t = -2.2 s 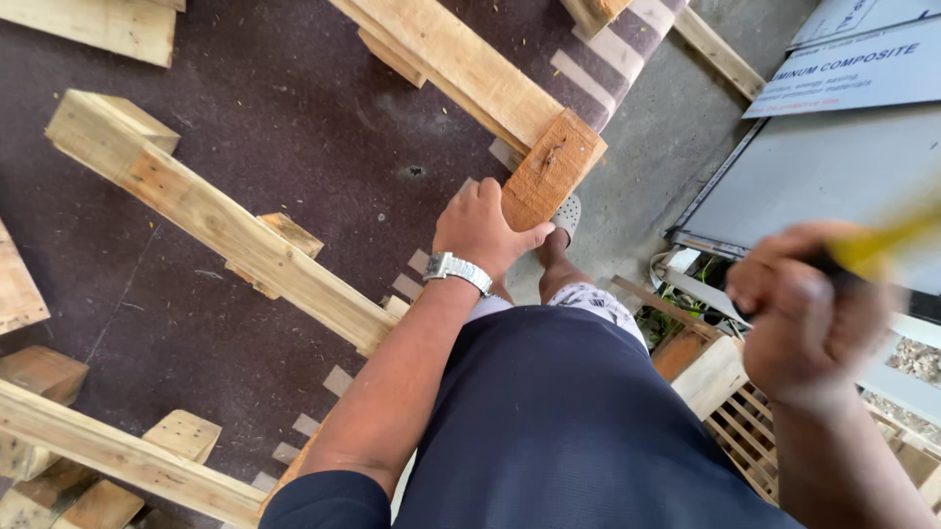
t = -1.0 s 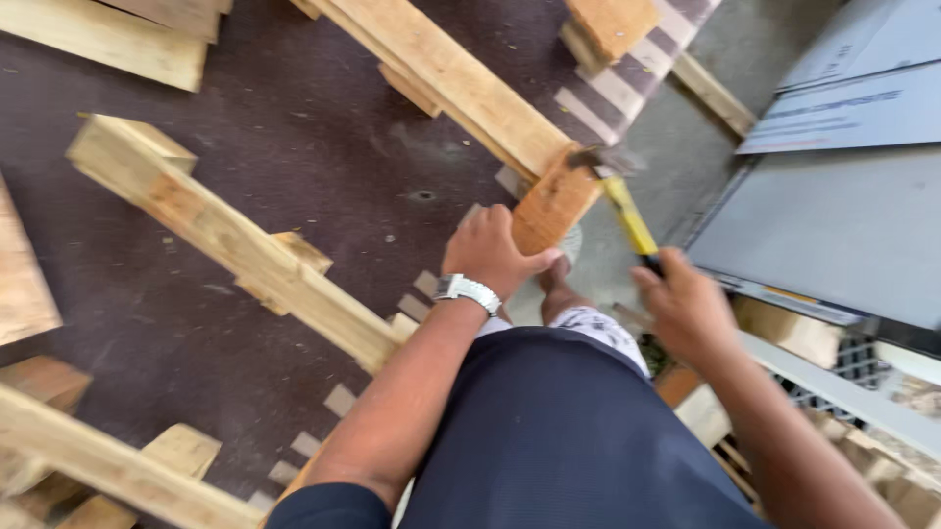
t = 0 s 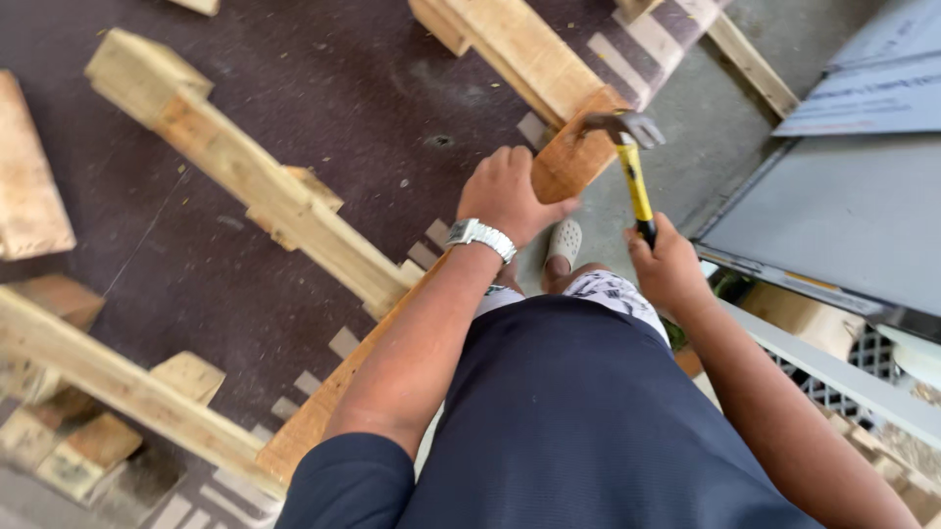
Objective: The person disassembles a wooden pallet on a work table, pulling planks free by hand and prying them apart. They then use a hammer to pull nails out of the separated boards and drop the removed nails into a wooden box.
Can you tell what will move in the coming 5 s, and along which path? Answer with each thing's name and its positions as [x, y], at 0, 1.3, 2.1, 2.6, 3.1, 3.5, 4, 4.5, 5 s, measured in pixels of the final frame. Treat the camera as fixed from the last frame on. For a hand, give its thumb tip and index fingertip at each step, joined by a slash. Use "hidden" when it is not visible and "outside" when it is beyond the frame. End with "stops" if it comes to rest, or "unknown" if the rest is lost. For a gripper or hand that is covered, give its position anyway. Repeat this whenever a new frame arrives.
yellow and black claw hammer: [634, 176] [330, 252] [298, 325] stops
orange-brown wooden plank: [368, 353] [415, 292] [397, 329] [335, 373] [354, 356] [381, 342] [389, 331] [378, 356] [393, 360]
pale wooden beam with blocks: [118, 385] [118, 385] [204, 477] [219, 456] [218, 451] [211, 426] [221, 409] [217, 469] [224, 483]
left hand: [574, 204]/[525, 170] [333, 448]/[278, 476] [347, 439]/[300, 461] [346, 425]/[296, 448] [333, 426]/[289, 463] [357, 420]/[315, 445] [354, 402]/[320, 425] [343, 420]/[290, 451] [342, 418]/[291, 456]
right hand: [633, 237]/[644, 235] [403, 242]/[374, 209] [358, 422]/[290, 399] [361, 419]/[291, 399] [369, 411]/[303, 392] [247, 412]/[246, 366] [236, 380]/[241, 365] [316, 415]/[255, 371] [341, 420]/[294, 392]

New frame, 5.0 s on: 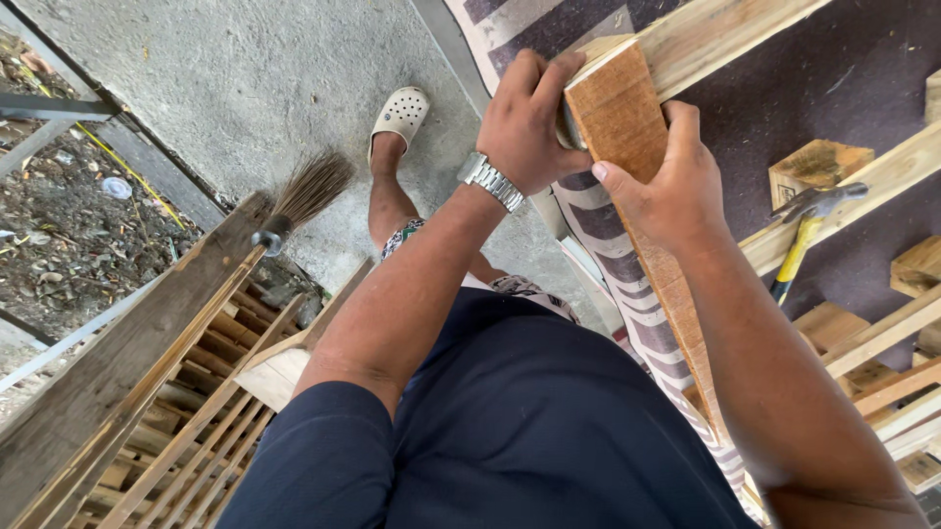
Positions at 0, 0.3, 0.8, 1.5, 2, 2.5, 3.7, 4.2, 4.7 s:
orange-brown wooden plank: [665, 272] [666, 253] [666, 248] [666, 249] [653, 249] [647, 257] [632, 151] [617, 137] [606, 155]
pale wooden beam with blocks: [728, 32] [723, 32] [734, 6] [748, 8] outside stops
bunch of dark nails: hidden hidden hidden hidden hidden hidden hidden [439, 153] [378, 130]
left hand: [587, 155]/[578, 58] [593, 160]/[573, 60] [598, 154]/[581, 58] [591, 161]/[580, 62] [558, 138]/[574, 67] [564, 120]/[569, 79] [552, 102]/[565, 77] [439, 120]/[450, 110] [382, 103]/[396, 91]
right hand: [604, 167]/[663, 110] [686, 66]/[694, 36] [685, 55]/[696, 23] [687, 65]/[698, 36] [593, 181]/[668, 77] [595, 172]/[664, 83] [589, 169]/[656, 116] [579, 172]/[652, 114] [749, 254]/[809, 238]

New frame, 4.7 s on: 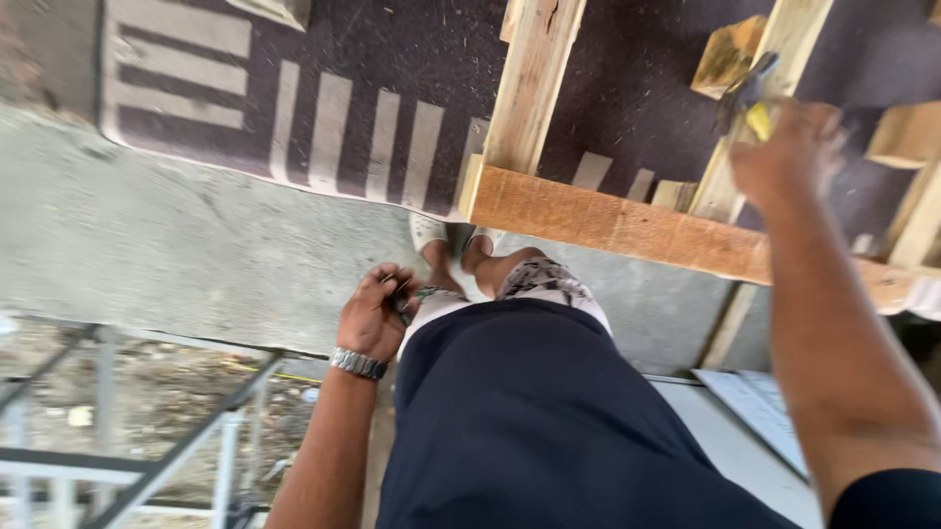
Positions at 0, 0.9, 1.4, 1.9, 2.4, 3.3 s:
yellow and black claw hammer: [759, 121] [687, 304] [480, 390] [466, 395] [462, 388] [488, 325]
bunch of dark nails: [400, 298] [471, 104] [489, 165] [506, 205] [506, 222] [502, 224]
left hand: [391, 283]/[393, 268] [499, 86]/[497, 105] [510, 159]/[508, 170] [508, 220]/[518, 220] [507, 231]/[514, 231] [503, 229]/[507, 226]
right hand: [734, 155]/[778, 100] [611, 333]/[614, 310] [437, 377]/[456, 362] [419, 363]/[441, 341] [389, 364]/[436, 350] [409, 321]/[453, 320]

